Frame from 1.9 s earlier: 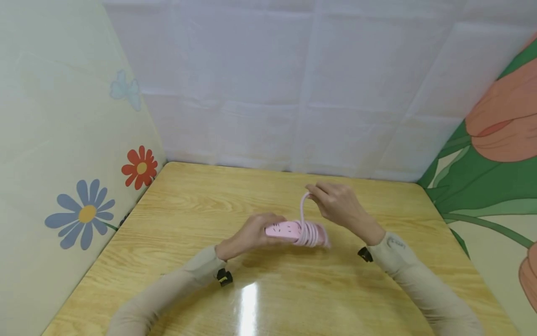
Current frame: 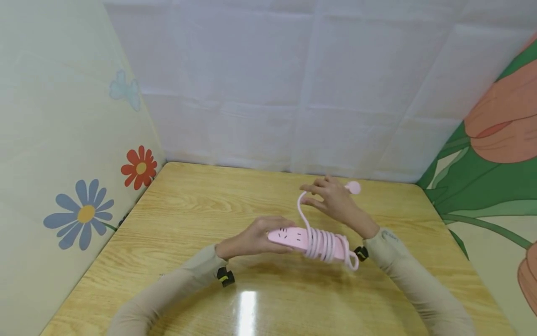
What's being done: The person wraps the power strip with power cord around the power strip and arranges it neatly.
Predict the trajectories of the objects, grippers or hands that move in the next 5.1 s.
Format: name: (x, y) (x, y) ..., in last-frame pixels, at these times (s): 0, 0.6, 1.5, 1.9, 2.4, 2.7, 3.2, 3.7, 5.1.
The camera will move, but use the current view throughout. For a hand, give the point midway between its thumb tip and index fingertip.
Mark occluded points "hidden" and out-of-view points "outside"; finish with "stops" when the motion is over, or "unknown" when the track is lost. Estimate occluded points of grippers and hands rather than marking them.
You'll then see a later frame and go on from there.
pink power strip with cord: (310, 243) (312, 229) (308, 219) (305, 210) (291, 192) (288, 191) (280, 191) (280, 196) (292, 222)
left hand: (296, 243) (296, 232) (293, 223) (291, 216) (278, 200) (277, 199) (271, 199) (271, 203) (282, 226)
right hand: (304, 197) (301, 201) (310, 217) unknown

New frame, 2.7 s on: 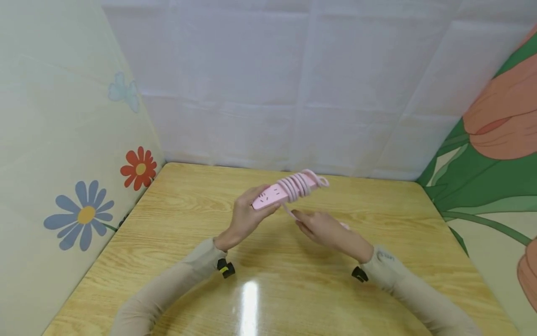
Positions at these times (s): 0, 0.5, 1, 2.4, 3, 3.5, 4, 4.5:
pink power strip with cord: (287, 189) (279, 190) (279, 195) (291, 221) (294, 222) (292, 222) (293, 216) (291, 213)
left hand: (276, 198) (270, 198) (270, 202) (281, 225) (281, 227) (280, 227) (277, 220) (276, 212)
right hand: (296, 221) (303, 223) (308, 226) (311, 199) (309, 204) (307, 214) (313, 214) (313, 214)

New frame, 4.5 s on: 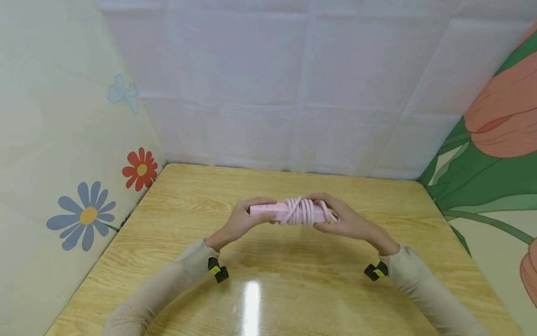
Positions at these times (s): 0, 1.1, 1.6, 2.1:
left hand: (277, 211) (273, 204) (276, 222) (277, 226)

